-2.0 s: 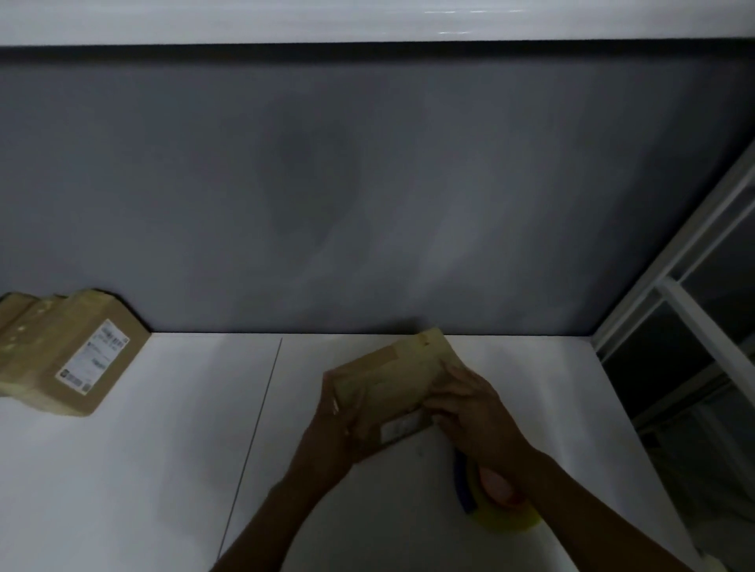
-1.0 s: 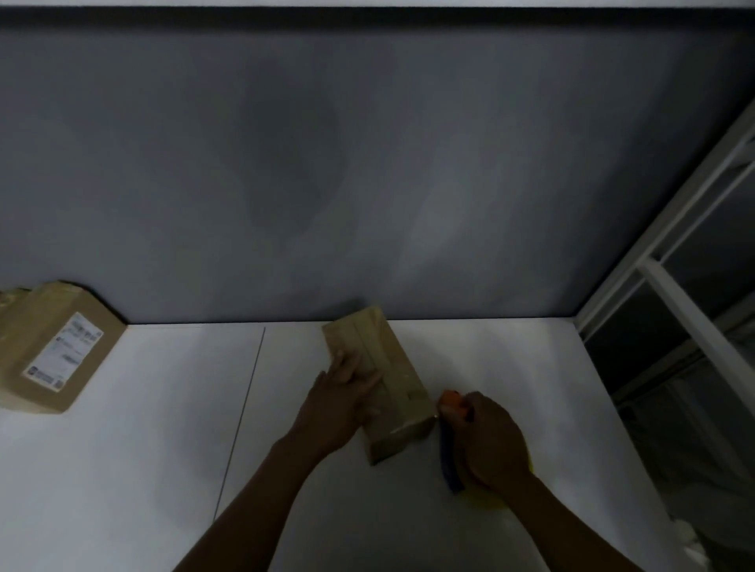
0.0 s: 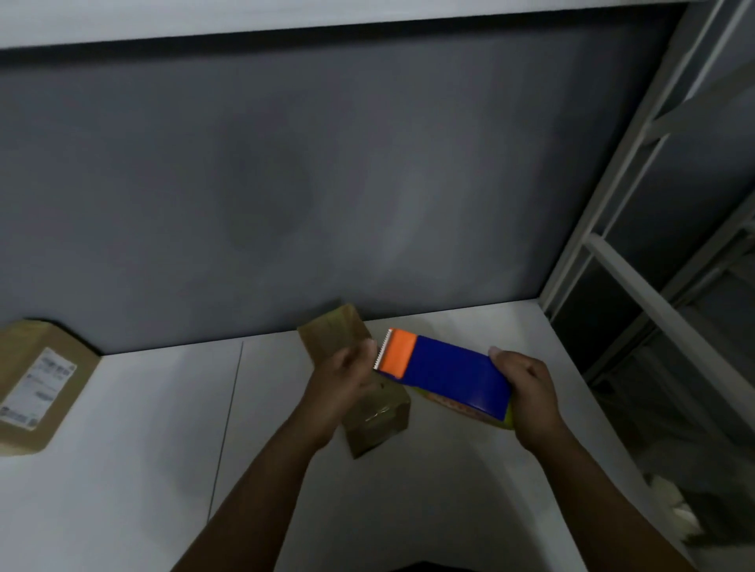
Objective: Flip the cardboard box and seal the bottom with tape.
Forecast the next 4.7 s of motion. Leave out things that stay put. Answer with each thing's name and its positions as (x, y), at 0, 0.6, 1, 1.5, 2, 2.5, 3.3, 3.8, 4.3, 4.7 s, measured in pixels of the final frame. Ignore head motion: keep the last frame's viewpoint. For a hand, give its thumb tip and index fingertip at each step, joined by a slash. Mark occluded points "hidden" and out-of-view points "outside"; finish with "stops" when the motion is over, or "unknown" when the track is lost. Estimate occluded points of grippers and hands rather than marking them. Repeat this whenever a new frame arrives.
taped cardboard box with red lettering: (356, 380) (356, 380) (356, 380) (356, 380) (356, 380) (356, 380) (348, 379) (355, 377) (358, 373) (339, 370)
orange and blue tape dispenser: (451, 377) (427, 381) (456, 371) (441, 375) (427, 379) (424, 387) (407, 415) (471, 405) (460, 412) (453, 412)
left hand: (373, 341)/(380, 350) (348, 353)/(349, 352) (323, 377)/(327, 382) (320, 421)/(331, 431) (333, 426)/(336, 439) (337, 423)/(337, 410) (333, 396)/(330, 374) (334, 391)/(334, 367) (373, 389)/(360, 366) (370, 399)/(360, 370)
right hand: (488, 348)/(477, 376) (459, 357)/(455, 378) (456, 349)/(466, 355) (431, 339)/(438, 346) (414, 349)/(430, 362) (419, 352)/(426, 368) (406, 381)/(406, 393) (462, 384)/(467, 381) (450, 396)/(451, 393) (453, 403)/(448, 393)

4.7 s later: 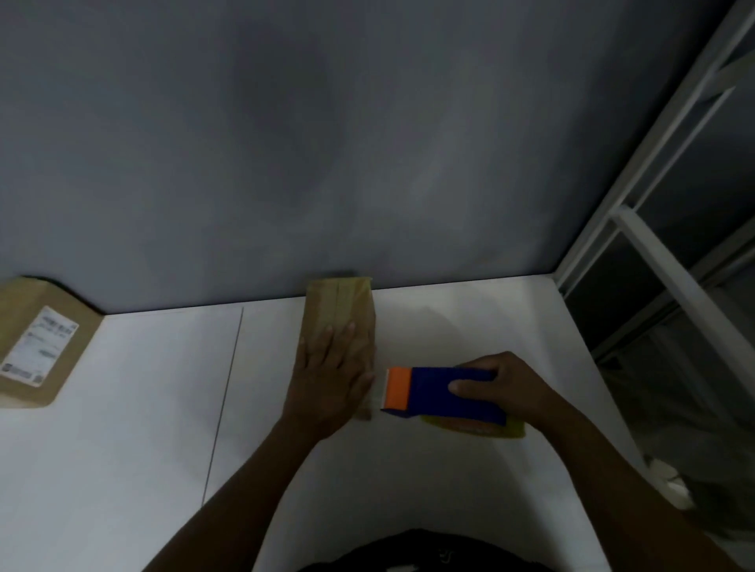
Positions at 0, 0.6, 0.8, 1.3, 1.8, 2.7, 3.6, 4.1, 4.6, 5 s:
taped cardboard box with red lettering: (337, 342) (338, 341) (335, 342) (336, 343) (332, 348) (329, 354) (330, 353) (333, 354) stops
orange and blue tape dispenser: (451, 399) (438, 400) (415, 397) (444, 386) (462, 371) (466, 383) stops
left hand: (367, 374)/(359, 343) (369, 374)/(363, 333) (368, 374)/(367, 333) (367, 375)/(365, 346) (368, 373)/(352, 335) (348, 371)/(348, 347) (349, 374)/(350, 346) (357, 373)/(353, 350) (334, 381)/(331, 368) (318, 416)/(322, 387)
right hand: (452, 386)/(448, 375) (428, 390)/(426, 376) (407, 383)/(407, 367) (406, 374)/(424, 377) (437, 396)/(447, 362) (381, 396)/(384, 394) (376, 402)/(373, 402) (375, 404)/(374, 406) (384, 386)/(386, 390) (367, 395)/(363, 366)

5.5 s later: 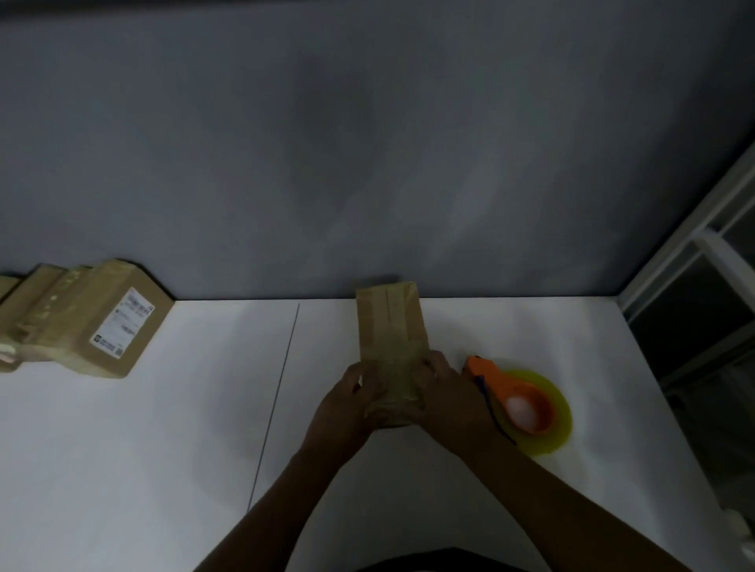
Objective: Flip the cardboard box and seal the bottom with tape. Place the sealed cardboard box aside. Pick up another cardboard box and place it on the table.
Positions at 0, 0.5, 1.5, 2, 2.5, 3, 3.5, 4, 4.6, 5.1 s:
taped cardboard box with red lettering: (393, 351) (395, 353) (367, 348) (230, 368) (186, 341) (190, 320) (194, 319) (171, 317) (167, 318) (163, 319)
cardboard box with white shipping label: (107, 318) (107, 318) (107, 318) (107, 318) (107, 318) (107, 318) (106, 313) (68, 330) outside (205, 459)
left hand: (388, 405)/(382, 373) (374, 409)/(387, 384) (351, 388)/(339, 365) (154, 400)/(159, 376) (83, 365)/(88, 338) (107, 331)/(118, 309) (84, 335)/(72, 298) (30, 350)/(19, 309) outside (113, 538)/(110, 460)
right hand: (401, 413)/(414, 380) (436, 414)/(420, 378) (389, 372)/(387, 348) (193, 394)/(200, 378) (139, 369)/(150, 337) (155, 347)/(153, 318) (103, 331)/(131, 321) (31, 331)/(95, 322) outside (240, 459)/(283, 445)

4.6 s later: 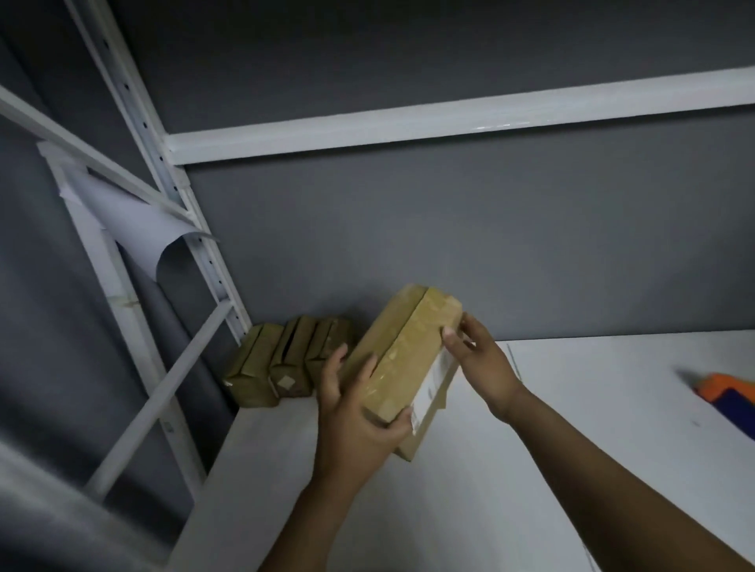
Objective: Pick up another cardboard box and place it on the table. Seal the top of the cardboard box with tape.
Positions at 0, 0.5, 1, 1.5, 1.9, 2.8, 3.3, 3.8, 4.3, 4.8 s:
orange and blue tape dispenser: (730, 401) (730, 401) (730, 401) (730, 401) (738, 428) (720, 349) (722, 352) (730, 361) (701, 371) (701, 374)
cardboard box with white shipping label: (405, 363) (634, 417) (708, 395) (686, 390) (682, 387) (719, 382) stops
left hand: (410, 412)/(376, 356) (641, 457)/(633, 395) (708, 417)/(693, 362) (687, 415)/(676, 363) (678, 413)/(672, 356) (739, 295)/(721, 303) (718, 313)/(712, 312) (655, 333)/(656, 339) (630, 356)/(631, 361) (631, 374)/(634, 376)
right hand: (442, 324)/(444, 310) (718, 395)/(718, 396) outside (744, 374)/(729, 364) outside/(741, 380) outside outside outside (749, 317)/(752, 322) (736, 315)/(744, 327)

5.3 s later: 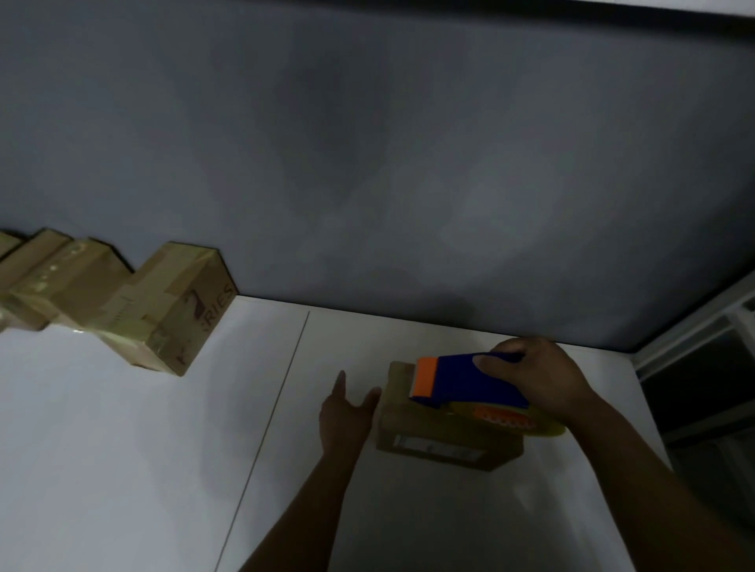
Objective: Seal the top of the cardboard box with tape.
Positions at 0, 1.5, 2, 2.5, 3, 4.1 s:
orange and blue tape dispenser: (484, 392) (546, 410) (559, 424) (547, 420) (516, 429) (517, 440)
cardboard box with white shipping label: (448, 425) (461, 430) (469, 436) (458, 436) (405, 422) (401, 413)
left hand: (376, 387)/(347, 373) (413, 366)/(394, 347) (449, 413)/(448, 374) (449, 460)/(460, 386) (393, 456)/(405, 375) (442, 400)/(436, 367)
right hand: (475, 353)/(480, 365) (548, 440)/(546, 364) (554, 448)/(552, 380) (546, 442)/(538, 370) (520, 463)/(509, 383) (518, 480)/(520, 396)

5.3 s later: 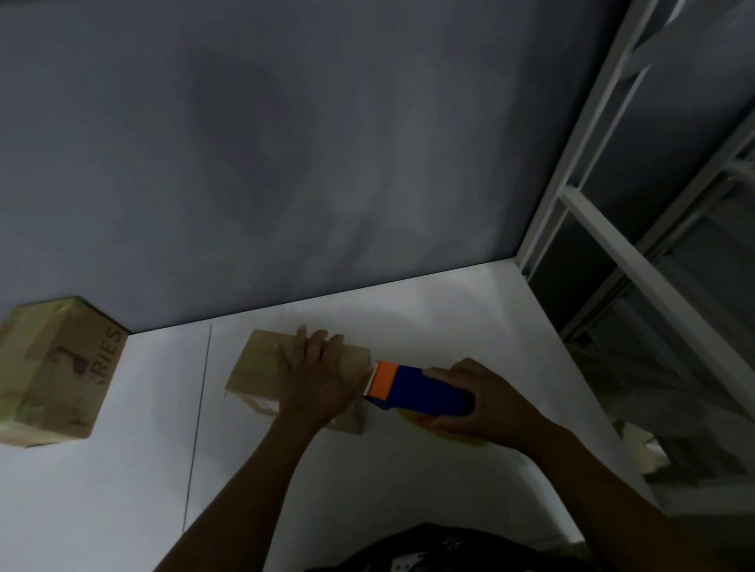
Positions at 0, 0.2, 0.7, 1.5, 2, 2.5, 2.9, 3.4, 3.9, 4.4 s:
orange and blue tape dispenser: (425, 397) (400, 394) (416, 404) (366, 395) (418, 347) (448, 359) stops
cardboard box with white shipping label: (298, 381) (281, 383) (268, 384) (265, 387) (269, 394) (285, 401) (284, 403) (284, 403) (284, 402) (296, 401)
left hand: (366, 369)/(338, 332) (346, 368)/(318, 341) (330, 371)/(305, 340) (333, 369)/(305, 339) (334, 356)/(301, 340) (323, 366)/(306, 349) (321, 370)/(312, 347) (323, 365)/(314, 347) (317, 364)/(312, 348) (302, 389)/(294, 367)
right hand: (430, 423)/(424, 363) (411, 424)/(405, 364) (426, 441)/(417, 379) (367, 412)/(361, 372) (409, 373)/(424, 337) (411, 368)/(408, 336) (365, 374)/(363, 363) (367, 364)/(364, 354) (341, 377)/(355, 354) (319, 423)/(315, 382)

